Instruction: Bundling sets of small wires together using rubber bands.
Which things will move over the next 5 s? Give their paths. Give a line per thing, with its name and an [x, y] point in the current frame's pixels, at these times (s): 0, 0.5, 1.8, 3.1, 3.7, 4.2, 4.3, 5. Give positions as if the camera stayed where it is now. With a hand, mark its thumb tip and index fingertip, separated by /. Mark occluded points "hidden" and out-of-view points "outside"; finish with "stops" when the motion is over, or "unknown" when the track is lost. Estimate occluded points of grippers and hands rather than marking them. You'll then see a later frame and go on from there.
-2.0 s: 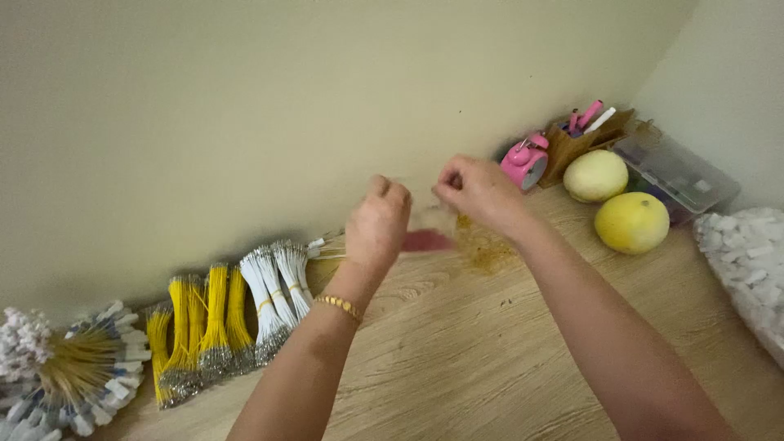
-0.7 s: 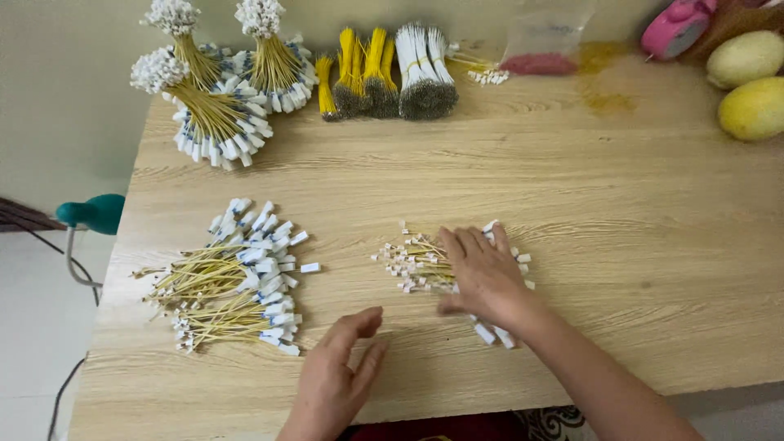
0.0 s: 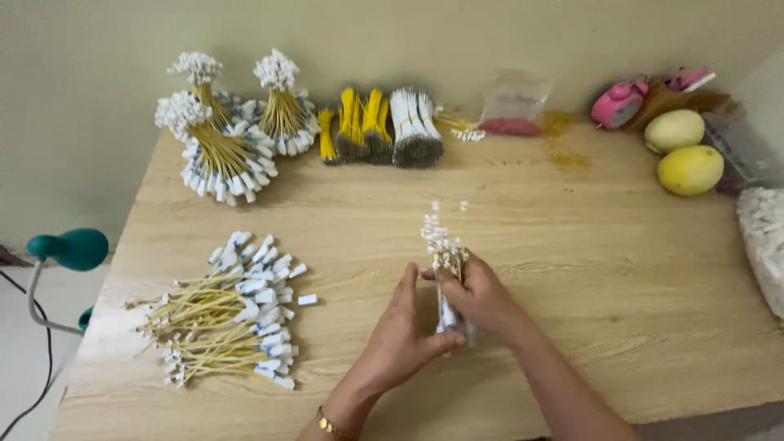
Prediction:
bundle of yellow wires with white connectors: [447, 276] [447, 274] [437, 282] [451, 283] [461, 305] [476, 260] [471, 260] [446, 239]
left hand: [461, 340]/[405, 265] [450, 303]/[413, 237] [453, 268]/[452, 266] [534, 259]/[507, 169] [539, 276]/[502, 235] [465, 217]/[456, 184] [452, 229]/[445, 201] [474, 258]/[471, 237]
right hand: [442, 278]/[436, 265] [425, 278]/[427, 251] [456, 270]/[424, 223] [436, 259]/[434, 245] [436, 247]/[441, 221] [454, 251]/[465, 210] [448, 253]/[462, 211] [423, 243]/[450, 192]

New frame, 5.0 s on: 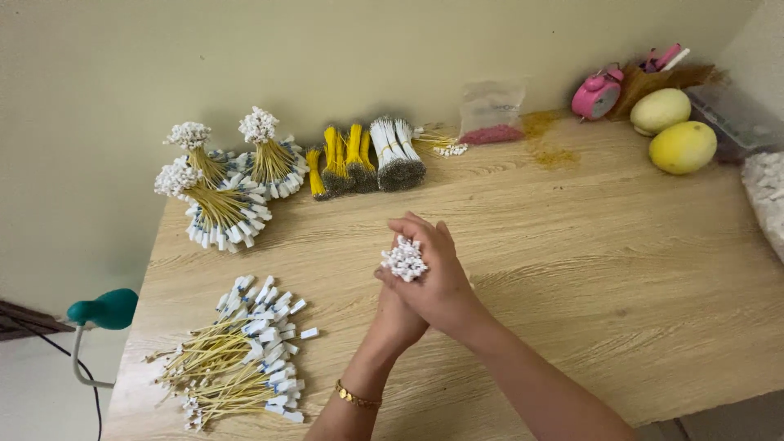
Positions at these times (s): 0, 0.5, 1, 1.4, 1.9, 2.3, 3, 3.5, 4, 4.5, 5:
bundle of yellow wires with white connectors: [405, 267] [426, 324] [430, 333] [372, 289] [367, 300] [354, 299] [369, 298] [387, 329] [402, 423] outside outside
left hand: [441, 281]/[437, 260] [437, 287]/[455, 304] [427, 271]/[432, 294] [331, 244]/[350, 256] [328, 260]/[345, 261] [295, 264]/[313, 270] [310, 266]/[337, 274] [361, 284]/[395, 279] [410, 401]/[418, 394] [376, 426]/[395, 401] [383, 399]/[389, 417]
right hand: [378, 276]/[394, 224] [412, 231]/[395, 191] [369, 260]/[374, 269] [488, 252]/[451, 239] [430, 276]/[405, 245] [497, 253]/[480, 217] [436, 303]/[430, 261] [496, 274]/[478, 256] [402, 369]/[367, 345] [369, 387]/[340, 343] [342, 405]/[313, 366]

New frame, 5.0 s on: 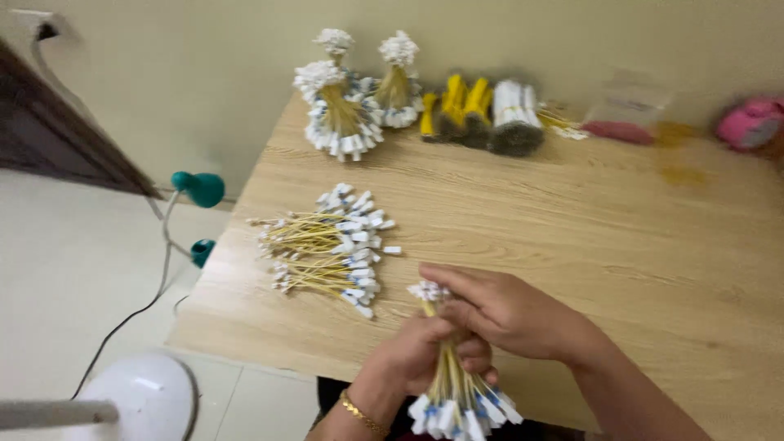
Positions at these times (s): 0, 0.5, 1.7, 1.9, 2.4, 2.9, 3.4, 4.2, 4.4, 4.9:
bundle of yellow wires with white connectors: [448, 358] [333, 370] [407, 341] [410, 344] [396, 327] [421, 337] [429, 340] [431, 340] [424, 311] [467, 247]
loose pile of yellow wires with white connectors: [327, 250] [321, 244] [507, 203] [520, 179] stops
left hand: [469, 320]/[470, 337] [341, 339]/[353, 363] [398, 309]/[410, 328] [401, 309]/[413, 327] [403, 313]/[415, 329] [414, 305]/[425, 322] [424, 302]/[436, 321] [425, 302]/[437, 322] [432, 282]/[439, 297] [499, 238]/[498, 241]
right hand: [448, 304]/[424, 266] [313, 313]/[286, 219] [491, 257]/[502, 224] [503, 245]/[503, 243] [527, 213]/[533, 212] [528, 227]/[523, 230] [517, 235]/[519, 233] [527, 225]/[523, 223] [515, 232]/[509, 234] [490, 263]/[481, 255]

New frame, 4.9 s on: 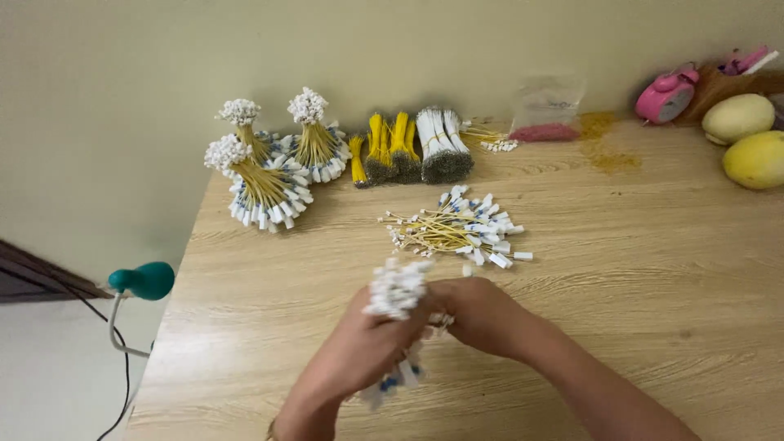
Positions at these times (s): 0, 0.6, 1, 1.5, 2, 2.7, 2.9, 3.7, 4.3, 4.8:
bundle of yellow wires with white connectors: [396, 328] [366, 328] [420, 326] [414, 361] [413, 376] [403, 379] [386, 372] [375, 379] [382, 376] [386, 387]
loose pile of yellow wires with white connectors: [456, 230] [456, 230] [456, 230] [456, 230] [456, 230] [456, 230] [456, 230] [438, 220] [458, 217] [458, 217]
left hand: [428, 311]/[429, 313] [395, 289]/[407, 302] [447, 329]/[440, 307] [404, 318]/[426, 322] [416, 334]/[430, 339] [408, 338]/[413, 352] [377, 330]/[389, 333] [373, 349]/[383, 349] [379, 352]/[391, 349] [383, 354]/[395, 354]
right hand: [439, 317]/[428, 312] [432, 277]/[433, 278] [422, 287]/[402, 259] [431, 293]/[419, 237] [417, 310]/[396, 291] [394, 323]/[365, 301] [444, 245]/[445, 213] [450, 229]/[457, 225] [502, 181]/[492, 181] [455, 258]/[446, 255]

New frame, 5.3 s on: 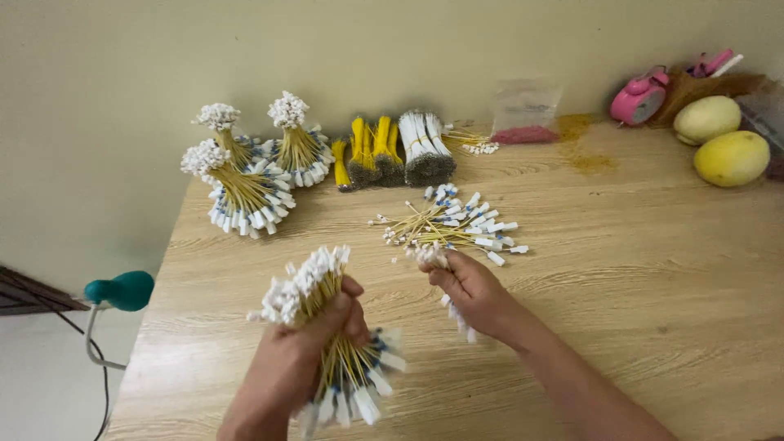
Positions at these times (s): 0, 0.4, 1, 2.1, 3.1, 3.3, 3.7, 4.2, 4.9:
bundle of yellow wires with white connectors: [331, 333] [371, 321] [391, 329] [344, 366] [364, 367] [364, 371] [368, 371] [339, 345] [354, 327]
left hand: [340, 294]/[353, 292] [396, 295]/[405, 295] [404, 318]/[405, 299] [330, 337]/[340, 334] [355, 338]/[365, 335] [358, 339]/[367, 337] [360, 337]/[370, 336] [336, 309]/[350, 302] [364, 300]/[373, 297]
right hand: [432, 273]/[425, 267] [427, 295]/[424, 284] [395, 297]/[380, 265] [430, 223]/[425, 207] [470, 171]/[455, 177] [461, 184]/[454, 176] [431, 242]/[424, 240] [426, 242]/[417, 243] [410, 278]/[408, 268]

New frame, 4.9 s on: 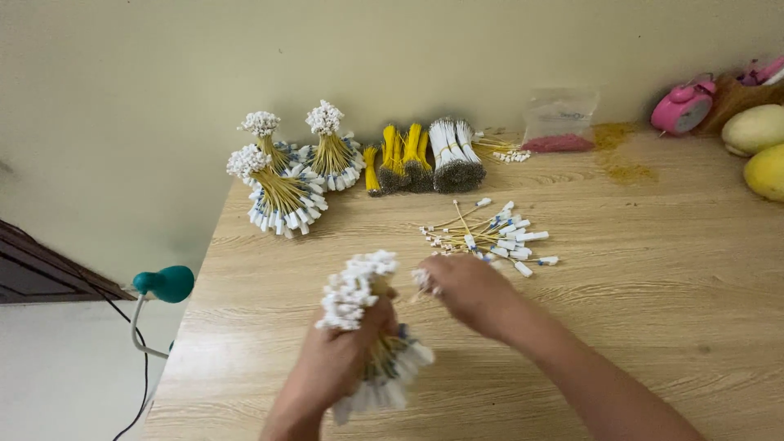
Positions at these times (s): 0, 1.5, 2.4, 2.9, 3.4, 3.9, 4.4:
bundle of yellow wires with white connectors: [371, 331] [408, 328] [337, 367] [358, 370] [361, 369] [370, 375] [375, 377]
loose pile of yellow wires with white connectors: [489, 236] [489, 236] [489, 236] [489, 236] [489, 236] [463, 234] [465, 232]
left hand: [382, 305]/[390, 302] [427, 322]/[428, 293] [320, 333]/[336, 336] [347, 342]/[358, 339] [353, 343]/[364, 342] [361, 349]/[369, 345] [370, 351]/[379, 345]
right hand: [428, 284]/[426, 275] [409, 293]/[403, 263] [478, 280]/[467, 278] [447, 222]/[465, 219] [468, 187]/[473, 200] [454, 255]/[462, 216] [468, 234]/[476, 238]

